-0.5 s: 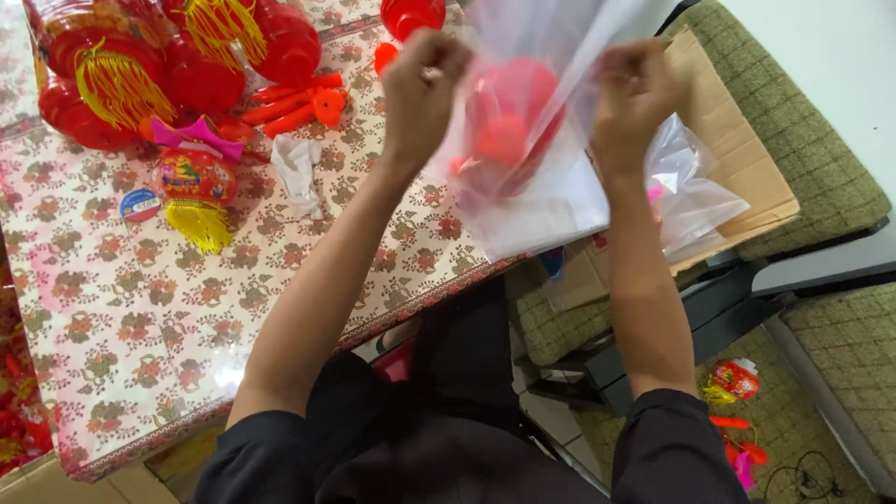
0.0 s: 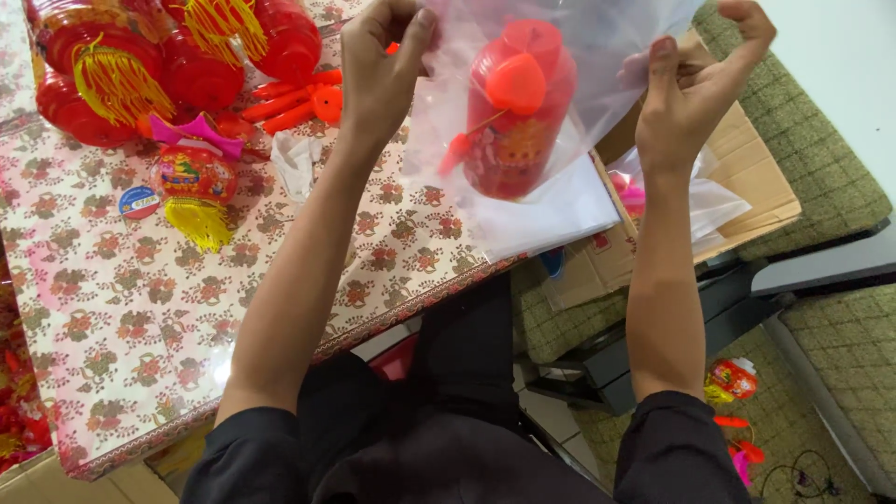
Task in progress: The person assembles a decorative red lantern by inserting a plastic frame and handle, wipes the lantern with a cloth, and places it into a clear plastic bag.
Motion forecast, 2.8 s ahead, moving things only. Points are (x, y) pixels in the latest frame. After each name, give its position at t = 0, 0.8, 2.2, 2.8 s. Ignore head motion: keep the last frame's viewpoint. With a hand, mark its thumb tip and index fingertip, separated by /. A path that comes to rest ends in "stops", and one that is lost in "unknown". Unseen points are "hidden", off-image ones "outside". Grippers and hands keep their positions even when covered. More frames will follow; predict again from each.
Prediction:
clear plastic bag with red lantern and handle: (524, 101) (556, 86) (532, 157) (515, 136)
left hand: (426, 13)/(433, 28) (470, 37)/outside unknown
right hand: (667, 28)/(703, 27) (668, 64)/(696, 21) (639, 65)/(643, 53) (570, 79)/(611, 46)

